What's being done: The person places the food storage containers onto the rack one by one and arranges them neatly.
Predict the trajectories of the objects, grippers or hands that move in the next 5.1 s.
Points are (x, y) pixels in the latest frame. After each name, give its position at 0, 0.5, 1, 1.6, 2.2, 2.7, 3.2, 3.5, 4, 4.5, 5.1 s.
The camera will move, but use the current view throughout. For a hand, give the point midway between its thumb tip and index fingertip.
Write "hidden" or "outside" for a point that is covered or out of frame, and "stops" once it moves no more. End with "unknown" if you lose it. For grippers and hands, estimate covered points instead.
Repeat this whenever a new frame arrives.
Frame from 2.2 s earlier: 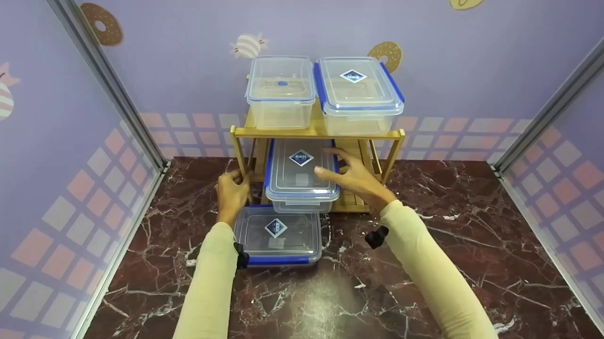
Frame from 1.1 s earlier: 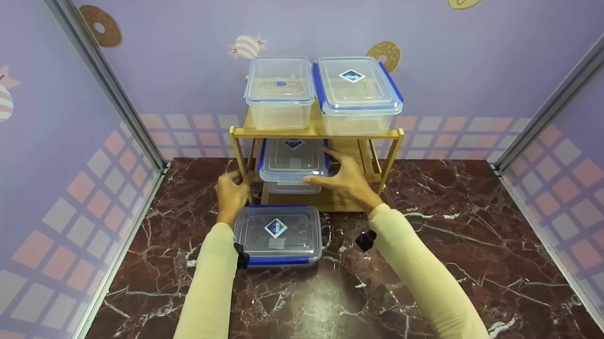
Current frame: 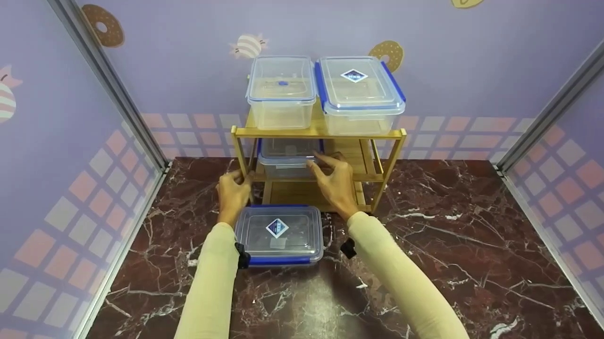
clear food container with blue clips: (278, 236) (278, 236) (278, 236) (278, 236) (278, 236) (283, 235) (296, 234) (300, 234) (311, 237) (314, 240) (316, 242)
right hand: (307, 153) (308, 159) (309, 180) (306, 199) (303, 202) (310, 204) (324, 208) (327, 210) (337, 216) (336, 219) (333, 221)

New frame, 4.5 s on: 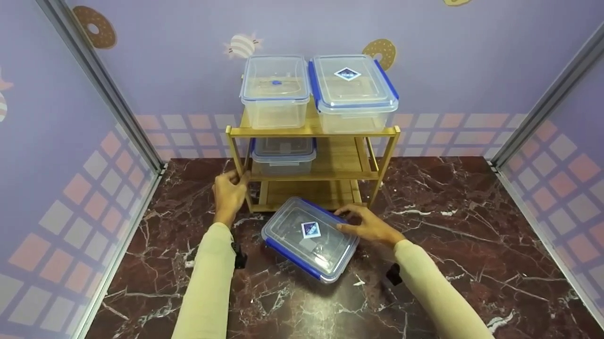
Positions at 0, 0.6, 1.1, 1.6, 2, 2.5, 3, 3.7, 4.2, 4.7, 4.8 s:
clear food container with blue clips: (311, 238) (312, 241) (314, 242) (322, 240) (319, 239) (322, 237) (331, 237) (347, 229) (351, 212) (352, 200) (351, 197)
right hand: (333, 217) (329, 219) (329, 219) (336, 222) (332, 222) (335, 224) (347, 226) (367, 220) (372, 205) (372, 190) (372, 187)

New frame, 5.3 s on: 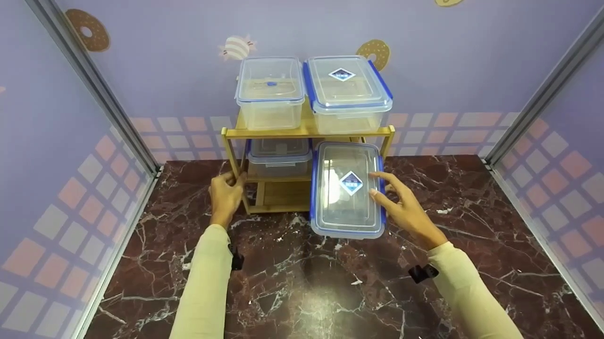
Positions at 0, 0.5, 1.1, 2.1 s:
clear food container with blue clips: (347, 190) (347, 185) (350, 181) (347, 166)

